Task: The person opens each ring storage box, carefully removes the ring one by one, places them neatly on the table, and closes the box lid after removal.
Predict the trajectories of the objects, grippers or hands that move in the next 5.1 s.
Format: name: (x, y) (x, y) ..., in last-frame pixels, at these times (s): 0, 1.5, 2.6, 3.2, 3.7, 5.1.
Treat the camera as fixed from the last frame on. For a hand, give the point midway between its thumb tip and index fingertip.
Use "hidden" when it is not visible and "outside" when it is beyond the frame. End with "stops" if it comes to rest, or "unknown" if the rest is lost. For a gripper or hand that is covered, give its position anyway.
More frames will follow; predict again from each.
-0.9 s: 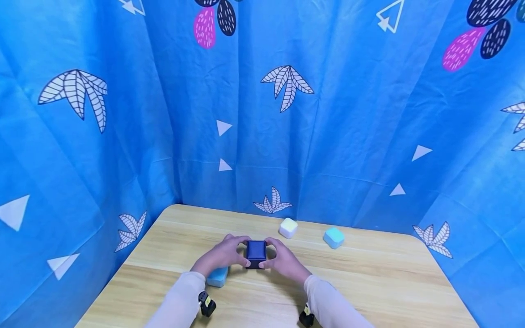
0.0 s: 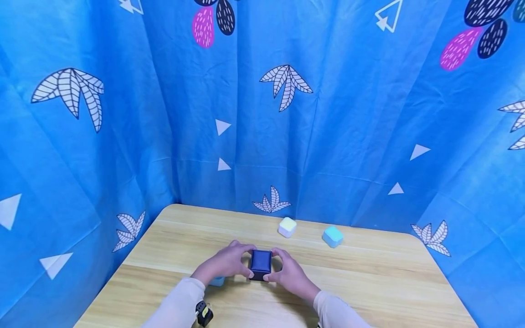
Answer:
right hand: (263, 265) (264, 268) (264, 266) (265, 259) (265, 254) (271, 259)

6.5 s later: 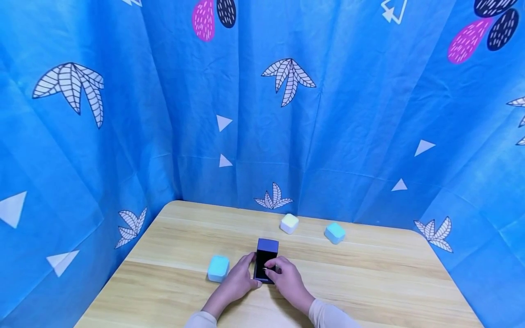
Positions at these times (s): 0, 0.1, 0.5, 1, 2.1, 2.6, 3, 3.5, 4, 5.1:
gold ring: (265, 269) (265, 269) (265, 268) (265, 268) (267, 272) (263, 289) (262, 300) stops
right hand: (262, 270) (262, 271) (262, 271) (262, 269) (264, 272) (261, 290) (259, 300) (258, 301) (259, 300) (262, 275)

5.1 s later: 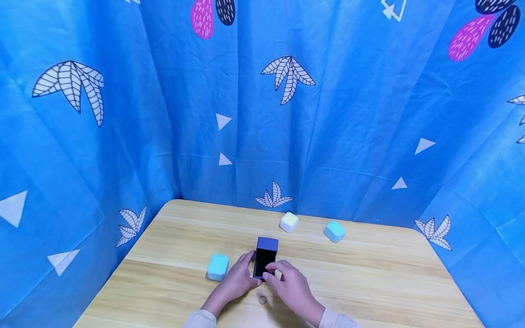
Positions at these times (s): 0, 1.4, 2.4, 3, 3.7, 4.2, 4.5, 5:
right hand: (262, 273) (269, 239) (267, 244) (267, 247) (266, 252) (264, 259) (263, 264) (262, 266)

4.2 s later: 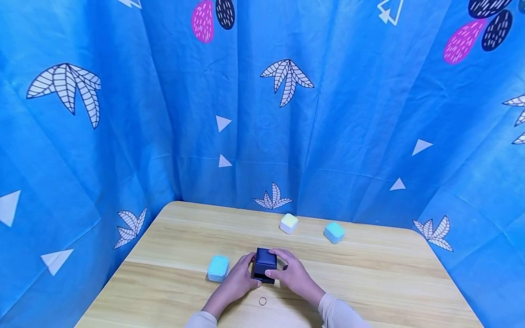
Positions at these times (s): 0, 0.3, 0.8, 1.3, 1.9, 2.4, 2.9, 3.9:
left hand: (255, 269) (255, 269) (255, 269) (255, 268) (257, 263) (258, 240) (268, 230) (280, 221)
right hand: (264, 261) (263, 266) (263, 268) (263, 268) (267, 262) (277, 245) (290, 231) (292, 224)

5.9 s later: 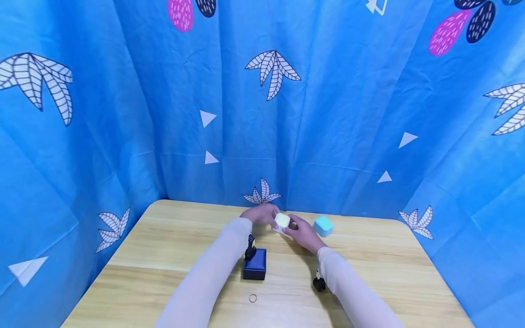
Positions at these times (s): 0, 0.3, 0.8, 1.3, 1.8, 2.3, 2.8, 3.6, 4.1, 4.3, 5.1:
cream white ring box: (281, 222) (284, 225) (292, 231) (297, 236) (303, 244) (307, 254) (309, 258) (308, 267) (308, 271) stops
left hand: (276, 223) (279, 225) (286, 231) (291, 236) (296, 245) (299, 254) (301, 258) (300, 269) stops
right hand: (281, 223) (284, 225) (292, 232) (297, 238) (304, 246) (308, 255) (310, 258) (309, 268) stops

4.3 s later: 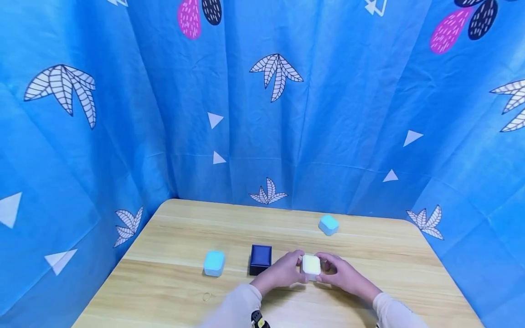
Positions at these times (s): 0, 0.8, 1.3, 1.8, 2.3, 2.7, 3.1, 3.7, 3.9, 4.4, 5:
right hand: (313, 267) (311, 267) (311, 267) (311, 259) (313, 253) (313, 251) (321, 252) (312, 269) stops

